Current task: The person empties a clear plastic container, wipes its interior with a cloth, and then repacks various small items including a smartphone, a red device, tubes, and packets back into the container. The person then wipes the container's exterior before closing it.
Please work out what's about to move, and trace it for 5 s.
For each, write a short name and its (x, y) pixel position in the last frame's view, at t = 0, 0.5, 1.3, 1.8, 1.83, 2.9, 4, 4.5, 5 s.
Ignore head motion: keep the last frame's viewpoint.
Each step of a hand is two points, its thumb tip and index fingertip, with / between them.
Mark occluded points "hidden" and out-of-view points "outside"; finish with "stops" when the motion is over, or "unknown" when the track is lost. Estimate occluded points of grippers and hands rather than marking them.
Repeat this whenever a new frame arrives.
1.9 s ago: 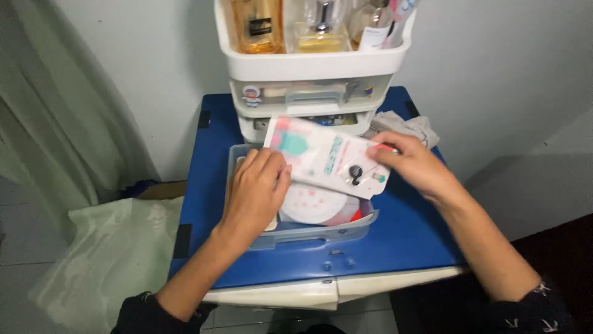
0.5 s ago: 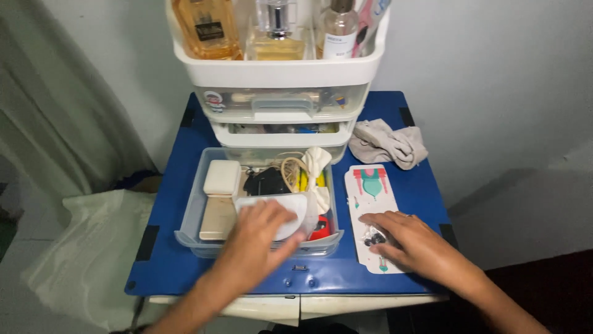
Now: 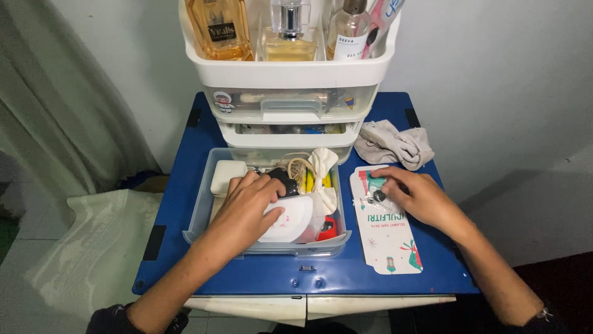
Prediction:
white floral mask packet: (289, 219) (289, 219) (401, 217) (385, 250) (385, 250) (385, 250) (385, 250) hidden hidden
small black case: (281, 179) (281, 179) (281, 179) (281, 179) (276, 186) hidden (375, 187) stops
flat black pouch: (288, 188) (288, 188) (288, 188) (288, 188) (288, 188) (288, 188) (412, 236) (385, 240) (392, 248)
white bow headband: (320, 176) (320, 176) (320, 176) (320, 176) (320, 176) (320, 176) (320, 176) (320, 176) (310, 187)
left hand: (276, 212)/(282, 199) (264, 210)/(263, 213) (313, 212)/(314, 204) (255, 204)/(258, 184) (254, 205)/(257, 184) (260, 216)/(273, 186) (252, 200)/(250, 192) (252, 200)/(252, 195) (253, 201)/(250, 203)
right hand: (387, 190)/(374, 176) (361, 197)/(351, 181) (397, 176)/(381, 167) (302, 210)/(294, 180) (297, 212)/(288, 179) (342, 191)/(332, 162) (437, 223)/(428, 202) (395, 238)/(393, 230) (320, 181)/(307, 184)

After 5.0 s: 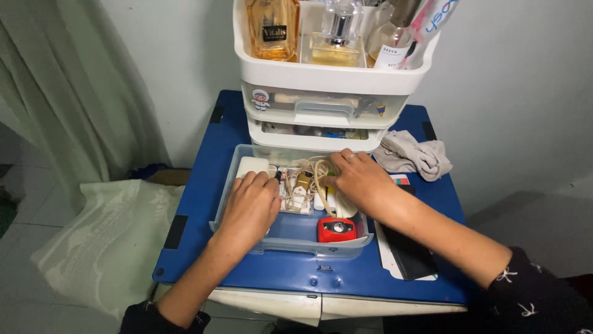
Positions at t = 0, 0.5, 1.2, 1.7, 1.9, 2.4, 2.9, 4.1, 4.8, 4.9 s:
white bow headband: (340, 186) (423, 196) (436, 231) stops
beige cord bundle with gold pieces: (300, 186) (300, 186) (300, 186) (299, 187) (299, 190) (399, 189) (411, 219) (415, 223) stops
white rectangular case: (252, 168) (252, 168) (252, 168) (252, 168) (252, 168) (252, 168) (252, 168) (276, 170) (373, 193) (373, 192)
left hand: (277, 197)/(274, 198) (280, 200)/(276, 198) (279, 202)/(276, 199) (275, 200)/(274, 196) (275, 197)/(274, 196) (272, 195)/(274, 197) (276, 194)/(277, 193) (232, 183)/(239, 182) (292, 209)/(294, 207) (288, 207)/(290, 206)
right hand: (342, 182)/(328, 185) (431, 197)/(421, 199) (344, 194)/(328, 191) (325, 192)/(297, 185) (323, 193)/(305, 190) (410, 187)/(402, 182) (428, 229)/(409, 207) (280, 191)/(277, 143) (379, 214)/(371, 167) (379, 211)/(371, 164)

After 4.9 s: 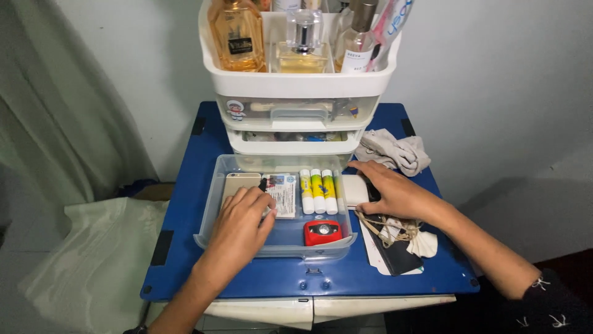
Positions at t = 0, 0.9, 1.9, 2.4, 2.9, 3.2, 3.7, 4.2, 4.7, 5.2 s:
ID card in clear sleeve: (280, 194) (270, 200) (279, 186) (280, 188) (377, 152) (402, 197) (392, 205) (386, 210) stops
bunch of yellow and white tubes: (318, 191) (318, 191) (318, 191) (318, 191) (318, 191) (318, 191) (318, 191) (309, 191) (303, 193) (288, 188)
left hand: (270, 212)/(273, 211) (235, 206)/(236, 199) (238, 205)/(236, 198) (239, 206)/(234, 201) (263, 207)/(259, 205) (295, 212)/(290, 210) (288, 215)/(282, 213) (290, 211)/(286, 201) (268, 217)/(265, 210) (264, 214)/(262, 206)
right hand: (361, 208)/(350, 163) (272, 222)/(259, 192) (268, 210)/(260, 198) (273, 197)/(258, 191) (399, 179)/(384, 162) (397, 210)/(388, 205) (369, 236)/(364, 221) (322, 189)/(310, 179) (308, 181)/(304, 163) (274, 197)/(287, 172)

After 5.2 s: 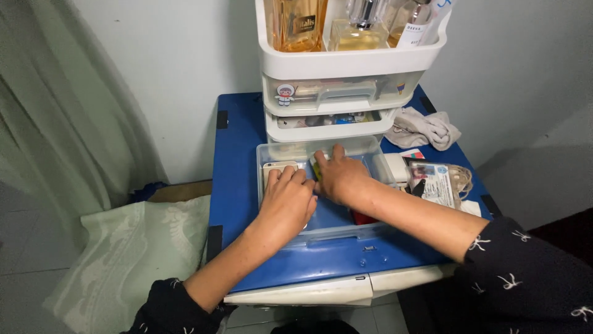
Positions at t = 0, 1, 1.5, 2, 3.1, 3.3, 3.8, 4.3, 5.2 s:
bunch of yellow and white tubes: (329, 173) (408, 134) (413, 148) (420, 150) stops
red headlamp device: (364, 217) (364, 217) (364, 217) (364, 217) (359, 205) (381, 166) (430, 172) stops
gold smartphone: (277, 180) (277, 180) (277, 180) (277, 180) (277, 180) (277, 180) (277, 180) (282, 193) (337, 170)
left hand: (314, 199)/(310, 192) (335, 188)/(330, 178) (366, 187)/(360, 177) (355, 188)/(348, 178) (299, 199)/(297, 189) (306, 200)/(304, 190) (302, 191)/(305, 178) (277, 186)/(278, 183) (261, 185)/(273, 173)
right hand: (313, 183)/(321, 158) (437, 155)/(413, 117) (437, 158)/(408, 139) (442, 157)/(419, 135) (365, 217)/(341, 196) (380, 174)/(358, 146) (422, 168)/(420, 142) (297, 206)/(298, 178) (350, 166)/(339, 155)

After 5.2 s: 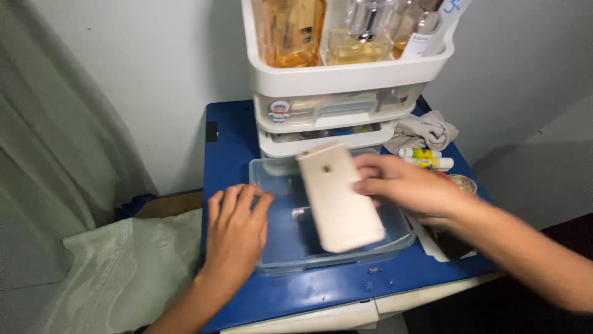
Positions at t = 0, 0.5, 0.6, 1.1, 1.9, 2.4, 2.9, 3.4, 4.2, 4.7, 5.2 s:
gold smartphone: (340, 197) (424, 198) (417, 198) (405, 199) (396, 191) stops
light grey cloth: (422, 132) (422, 132) (422, 132) (422, 132) (414, 132) (461, 102) (287, 229) (278, 195) (337, 181) (314, 241) (265, 239)
left hand: (258, 213)/(270, 200) (366, 263)/(365, 250) (364, 260)/(362, 254) (357, 259)/(356, 258) (354, 259)/(354, 258) (315, 234)/(303, 214) (250, 202)/(230, 171) (239, 204)/(237, 175) stops
right hand: (354, 189)/(340, 176) (439, 194)/(428, 150) (429, 194)/(413, 156) (414, 193)/(399, 168) (416, 138)/(419, 108) (494, 114)/(475, 85) (317, 261)/(290, 229) (280, 207)/(271, 204) (345, 189)/(344, 191) (335, 245)/(336, 254) (278, 240)/(281, 242)

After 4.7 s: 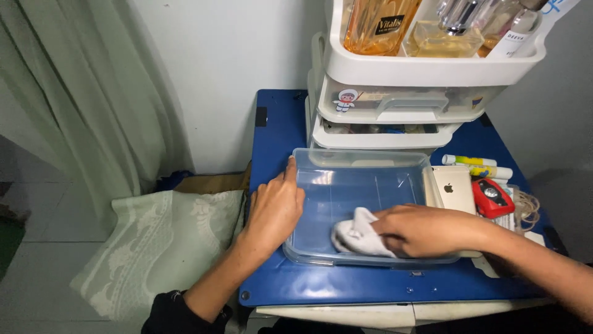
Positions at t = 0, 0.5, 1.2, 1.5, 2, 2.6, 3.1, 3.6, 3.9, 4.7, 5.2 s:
light grey cloth: (363, 234) (311, 225) (321, 181) (313, 225) (388, 228) (323, 182) (330, 228) (366, 168) (383, 209) (387, 274) (444, 278)
left hand: (292, 189)/(291, 161) (290, 188)/(290, 160) (290, 189)/(289, 161) (291, 188)/(290, 161) (292, 188)/(290, 160) (292, 188)/(289, 159) (291, 188)/(288, 159) (290, 188)/(288, 160) (291, 188)/(287, 160) (321, 268)/(318, 257) (325, 263)/(319, 259)
right hand: (386, 241)/(385, 250) (324, 228)/(327, 231) (310, 204)/(298, 168) (330, 231)/(304, 227) (413, 230)/(383, 230) (316, 190)/(305, 175) (341, 228)/(321, 226) (350, 182)/(343, 182) (388, 215)/(377, 201) (363, 294)/(360, 281) (426, 295)/(412, 290)

